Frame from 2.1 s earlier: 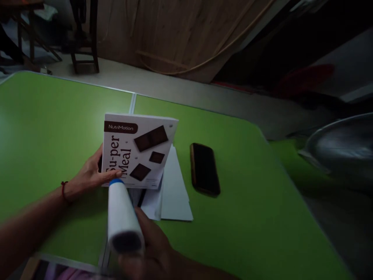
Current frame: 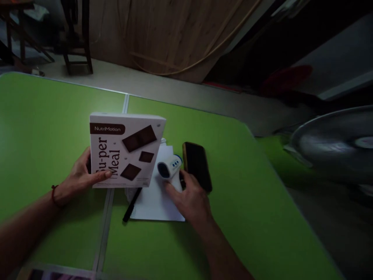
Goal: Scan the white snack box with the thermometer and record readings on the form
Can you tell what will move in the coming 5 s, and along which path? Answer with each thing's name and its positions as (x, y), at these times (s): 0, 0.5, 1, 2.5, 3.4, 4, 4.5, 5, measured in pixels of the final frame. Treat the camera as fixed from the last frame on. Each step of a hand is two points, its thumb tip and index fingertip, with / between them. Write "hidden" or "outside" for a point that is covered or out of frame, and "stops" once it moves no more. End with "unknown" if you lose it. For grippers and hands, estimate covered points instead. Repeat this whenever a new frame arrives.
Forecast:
white snack box: (125, 151) (104, 129) (102, 119) stops
white and blue infrared thermometer: (173, 171) (170, 175) (170, 179) stops
black pen: (132, 204) (132, 204) (151, 214) (173, 212) (177, 213) (178, 216) (181, 214) (183, 216)
left hand: (112, 174)/(109, 155) (100, 157)/(89, 138) (109, 182)/(115, 169) (129, 227)/(134, 201) stops
right hand: (165, 179)/(173, 171) (162, 190)/(151, 180) (149, 201)/(145, 204) (145, 195)/(147, 203) (147, 195)/(148, 202) (147, 196)/(149, 204) (149, 194)/(151, 202) (150, 194)/(151, 201)

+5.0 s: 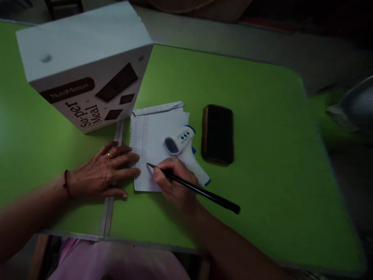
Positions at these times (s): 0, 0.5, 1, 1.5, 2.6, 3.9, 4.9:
white snack box: (91, 74) (91, 74) (91, 74) (94, 86) (131, 118) (130, 117) (129, 115)
white and blue infrared thermometer: (185, 150) (185, 150) (185, 150) (181, 148) hidden (142, 177) (196, 176)
black pen: (194, 187) (191, 188) (157, 188) (106, 179) stops
left hand: (133, 198)/(139, 174) (132, 200)/(139, 174) (133, 201)/(138, 176) (94, 121)/(81, 102) (116, 153)/(113, 123) (115, 156)/(111, 122) (115, 153)/(114, 138)
right hand: (157, 167)/(157, 175) (155, 169)/(157, 177) (171, 173)/(151, 162) (171, 158)/(185, 144) unknown

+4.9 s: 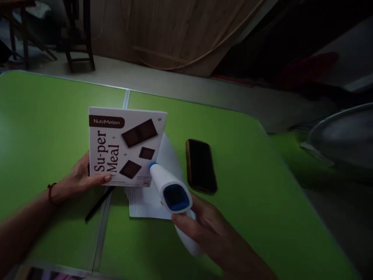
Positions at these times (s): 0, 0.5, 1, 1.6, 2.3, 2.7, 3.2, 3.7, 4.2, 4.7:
white snack box: (125, 147) (121, 144) (90, 117) (95, 118) stops
white and blue infrared thermometer: (176, 202) (172, 173) (168, 180) stops
black pen: (100, 201) (100, 201) (100, 201) (102, 197) (170, 228) (179, 217) (173, 213) stops
white paper form pad: (153, 191) (153, 191) (153, 191) (143, 175) stops
left hand: (112, 178)/(112, 164) (107, 173)/(102, 150) (91, 146)/(68, 128) (110, 190)/(98, 193) (129, 210)/(126, 205) (126, 208)/(129, 200) stops
right hand: (168, 211)/(162, 210) (164, 182)/(172, 182) (145, 193)/(142, 187) (127, 214)/(133, 192) (146, 202)/(140, 198) (144, 199)/(141, 196) (141, 195)/(138, 196) stops

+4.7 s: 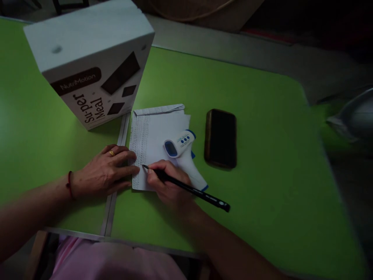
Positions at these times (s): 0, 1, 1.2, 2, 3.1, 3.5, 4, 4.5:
black pen: (186, 187) (191, 186) (191, 186) (190, 185) (151, 175) (141, 178) (146, 177) (153, 171)
left hand: (135, 182)/(139, 172) (136, 184)/(139, 171) (135, 182)/(138, 172) (135, 182)/(139, 172) (135, 183)/(138, 172) (133, 183)/(140, 171) (132, 183)/(144, 154) (131, 183)/(143, 151)
right hand: (152, 169)/(149, 172) (155, 168)/(152, 172) (155, 169)/(152, 172) (154, 168)/(150, 170) (171, 166)/(157, 150) (138, 185)/(140, 172) (138, 183)/(141, 171) (150, 170)/(146, 172)

